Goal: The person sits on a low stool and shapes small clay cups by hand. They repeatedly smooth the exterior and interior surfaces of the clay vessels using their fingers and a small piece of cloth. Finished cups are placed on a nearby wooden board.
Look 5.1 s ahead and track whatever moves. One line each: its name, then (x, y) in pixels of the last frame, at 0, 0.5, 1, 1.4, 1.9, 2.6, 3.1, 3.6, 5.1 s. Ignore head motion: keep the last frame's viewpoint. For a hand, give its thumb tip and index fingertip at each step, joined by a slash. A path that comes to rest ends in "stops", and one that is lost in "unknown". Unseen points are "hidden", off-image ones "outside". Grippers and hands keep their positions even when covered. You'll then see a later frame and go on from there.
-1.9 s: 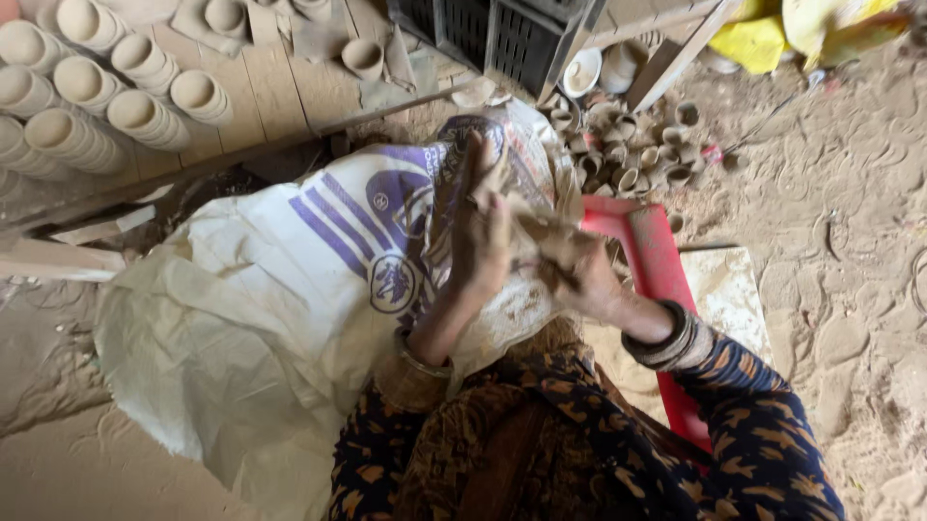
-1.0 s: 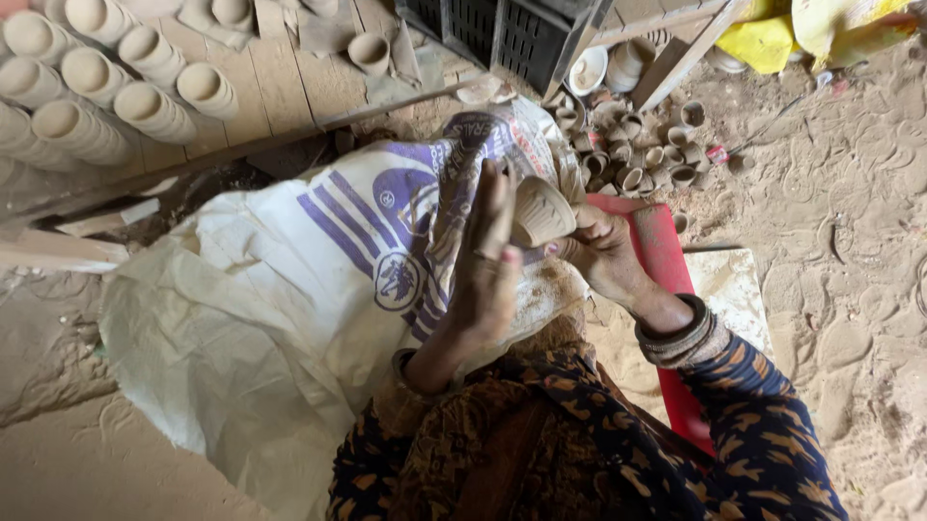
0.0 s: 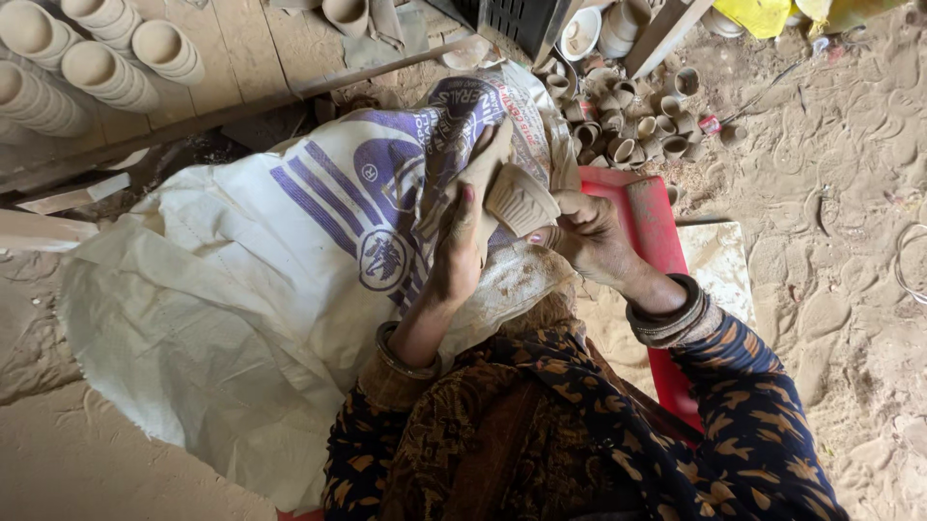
small patterned clay cup: (521, 201) (530, 220) (525, 206) (539, 181) (579, 209) (562, 210) (567, 207) hidden (509, 221)
small beige smoothing cloth: (485, 181) (490, 169) (460, 180) (465, 178) (550, 250) (540, 161) (477, 148) (553, 201) (489, 198)
left hand: (465, 192)/(495, 140) (495, 185)/(470, 125) (440, 172)/(446, 140) (451, 198)/(457, 144) (559, 260)/(558, 202) (560, 180)/(544, 109) (471, 161)/(470, 104) (562, 211)/(565, 154) (468, 191)/(499, 178)
right hand: (534, 240)/(526, 213) (523, 249)/(513, 238) (547, 237)/(528, 209) (585, 170)/(557, 162) (598, 160)/(570, 175) (577, 177)/(547, 171) (582, 164)/(556, 175) (547, 200)/(536, 212) (523, 234)/(514, 208)

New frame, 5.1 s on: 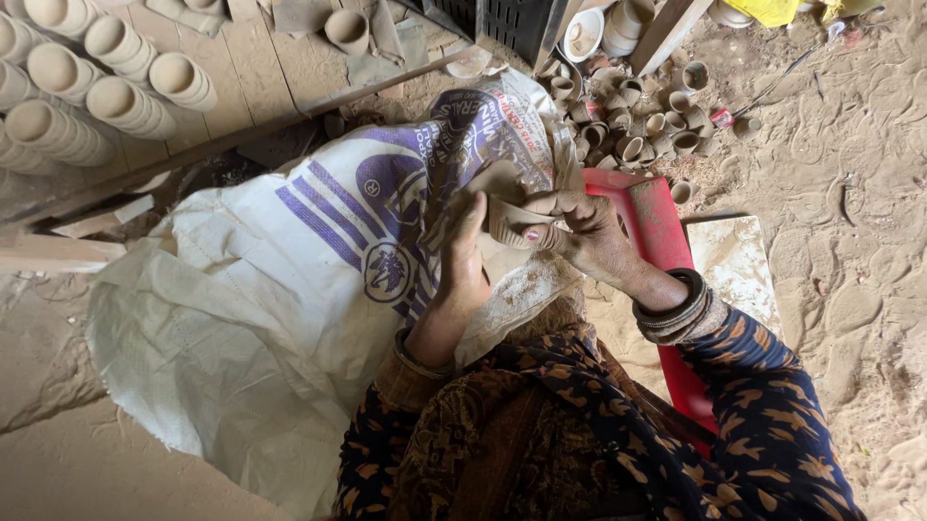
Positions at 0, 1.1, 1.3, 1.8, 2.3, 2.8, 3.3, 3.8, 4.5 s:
small patterned clay cup: (517, 224) (522, 222) (518, 226) (540, 212) (528, 226) (517, 239) (510, 241) (503, 243) (519, 231)
small beige smoothing cloth: (495, 203) (489, 200) (504, 192) (514, 219) (543, 242) (492, 231) (493, 216) (494, 202) (496, 202)
left hand: (475, 196)/(505, 182) (484, 197)/(505, 170) (482, 199)/(507, 171) (527, 222)/(506, 168) (535, 227)/(523, 181) (499, 241)/(486, 191) (531, 249)/(514, 188) (471, 205)/(507, 179) (502, 230)/(522, 220)
right hand: (532, 237)/(522, 211) (527, 256)/(523, 231) (527, 271)/(517, 228) (536, 245)/(531, 214) (532, 248)/(521, 218) (519, 262)/(509, 233) (525, 254)/(511, 215) (509, 281)/(496, 239) (515, 261)/(497, 243)

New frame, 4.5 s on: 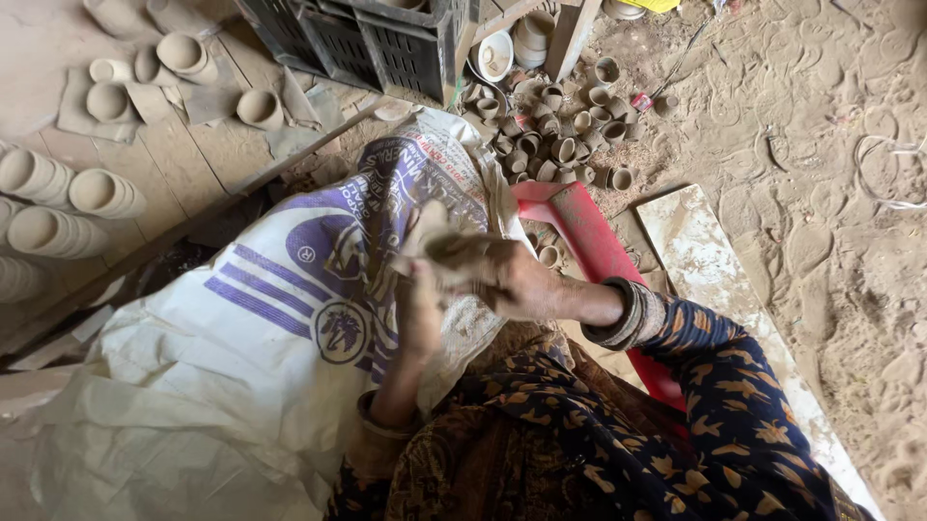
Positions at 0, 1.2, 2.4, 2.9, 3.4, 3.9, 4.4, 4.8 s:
small patterned clay cup: (453, 260) (421, 291) (454, 271) (448, 265) (504, 169) (519, 163) (522, 155) (478, 166)
small beige smoothing cloth: (424, 239) (437, 244) (413, 250) (405, 244) (329, 153) (284, 167) (341, 145) (453, 156)
left hand: (435, 265)/(456, 247) (380, 256)/(425, 228) (407, 270)/(417, 224) (365, 254)/(401, 221) (242, 169)/(296, 106) (220, 152)/(263, 108) (294, 151)/(326, 115) (456, 167)/(448, 120)
right hand: (458, 290)/(434, 278) (448, 319)/(424, 312) (457, 297)/(437, 272) (476, 292)/(454, 280) (533, 147)/(494, 140) (544, 120)/(514, 137) (529, 106)/(492, 146) (497, 127)/(465, 148)

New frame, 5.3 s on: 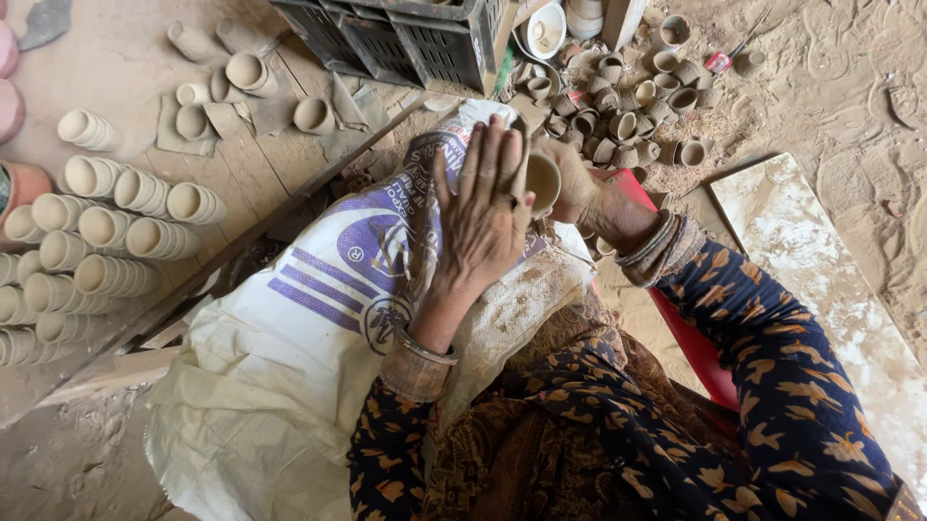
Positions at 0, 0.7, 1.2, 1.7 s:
small patterned clay cup: (539, 184) (496, 210) (474, 198) (455, 202)
small beige smoothing cloth: (520, 162) (486, 231) (460, 234) (445, 220)
left hand: (519, 192)/(501, 136) (502, 242)/(495, 190) (467, 229)/(461, 178) (459, 224)/(450, 185)
right hand: (529, 137)/(506, 159) (559, 193)/(541, 181) (528, 196)/(497, 173) (464, 222)/(470, 192)

